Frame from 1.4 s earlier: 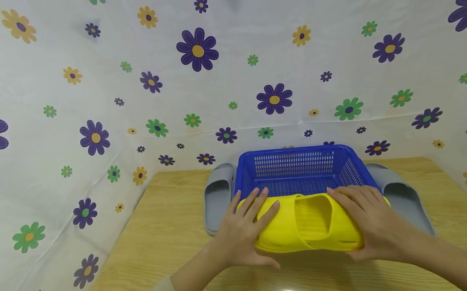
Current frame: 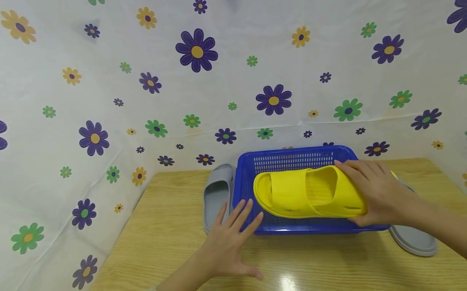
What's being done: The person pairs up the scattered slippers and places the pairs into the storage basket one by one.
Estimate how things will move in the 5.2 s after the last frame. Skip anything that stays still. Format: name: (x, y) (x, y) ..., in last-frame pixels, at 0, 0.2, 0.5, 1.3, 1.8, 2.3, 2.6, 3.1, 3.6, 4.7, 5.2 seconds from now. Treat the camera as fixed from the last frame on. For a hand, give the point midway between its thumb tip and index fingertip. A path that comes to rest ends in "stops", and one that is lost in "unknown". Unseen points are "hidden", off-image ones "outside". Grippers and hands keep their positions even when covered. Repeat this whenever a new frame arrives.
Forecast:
nested pair of yellow slippers: (321, 193) (321, 189) (320, 183) (310, 178) (306, 179) (300, 178) (297, 179) (297, 181) stops
right hand: (329, 188) (328, 184) (325, 179) (311, 173) (304, 171) (297, 171) (293, 171) (296, 173) (299, 175) (299, 166) (306, 163)

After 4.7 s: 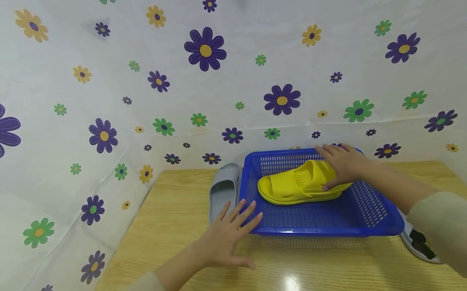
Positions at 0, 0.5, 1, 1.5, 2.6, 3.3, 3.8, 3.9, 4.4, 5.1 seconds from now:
gray slipper: (413, 238) (413, 238) (413, 238) (413, 238) (413, 238) (413, 238) (413, 238) (413, 238) (415, 215) (419, 213)
left hand: (249, 234) (245, 225) (237, 210) (229, 198) (226, 183) (224, 175) (224, 180) stops
right hand: (306, 167) (314, 164) (323, 158) (336, 158) (361, 163) (374, 169) (376, 179) (376, 181) (373, 188) (370, 186)

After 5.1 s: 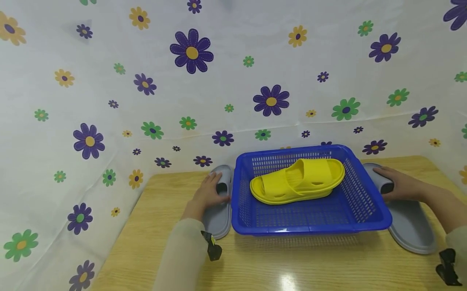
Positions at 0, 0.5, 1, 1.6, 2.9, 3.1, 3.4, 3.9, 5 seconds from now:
gray slipper: (217, 204) (217, 205) (217, 206) (217, 206) (217, 207) (217, 209) (216, 211) (216, 213) (216, 217)
gray slipper: (402, 208) (402, 209) (402, 210) (402, 209) (403, 212) (403, 213) (404, 214) (405, 217) (406, 220)

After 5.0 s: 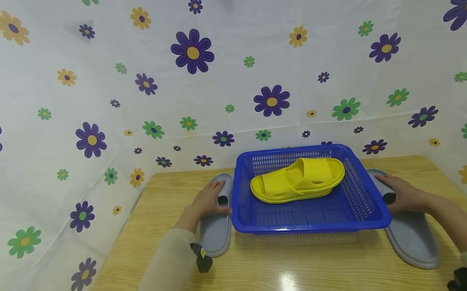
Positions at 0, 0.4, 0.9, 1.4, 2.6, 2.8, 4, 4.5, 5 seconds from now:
gray slipper: (217, 216) (216, 217) (216, 219) (216, 221) (215, 227) (215, 228) (214, 230) (215, 233) (216, 235)
gray slipper: (405, 219) (406, 221) (408, 223) (408, 225) (410, 230) (410, 230) (410, 233) (412, 236) (412, 237)
left hand: (222, 192) (222, 194) (222, 195) (222, 197) (221, 201) (221, 202) (222, 205) stops
right hand: (360, 191) (361, 191) (362, 194) (363, 195) (366, 200) unknown

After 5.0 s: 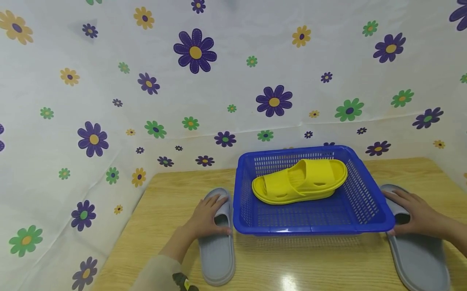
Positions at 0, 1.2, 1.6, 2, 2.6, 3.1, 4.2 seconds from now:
gray slipper: (217, 236) (220, 243) (220, 245) (221, 246) (221, 249) (221, 252) (222, 257)
gray slipper: (416, 240) (416, 244) (416, 246) (416, 249) (416, 251) (415, 254) (414, 257)
left hand: (223, 209) (222, 213) (221, 215) (220, 217) (220, 219) (219, 221) (219, 225)
right hand: (366, 203) (371, 210) (372, 211) (375, 213) (377, 214) (378, 217) (382, 221)

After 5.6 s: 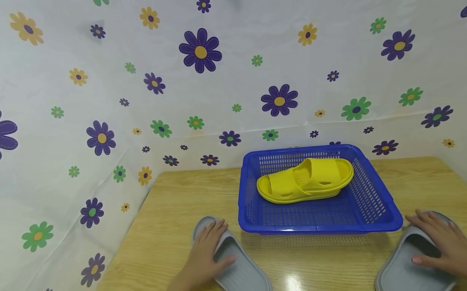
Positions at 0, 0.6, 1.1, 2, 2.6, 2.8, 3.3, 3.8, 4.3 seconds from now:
left hand: (225, 234) (219, 242) (217, 247) unknown
right hand: (387, 227) (398, 242) (399, 247) (403, 251) (401, 251) (401, 252) (400, 255) stops

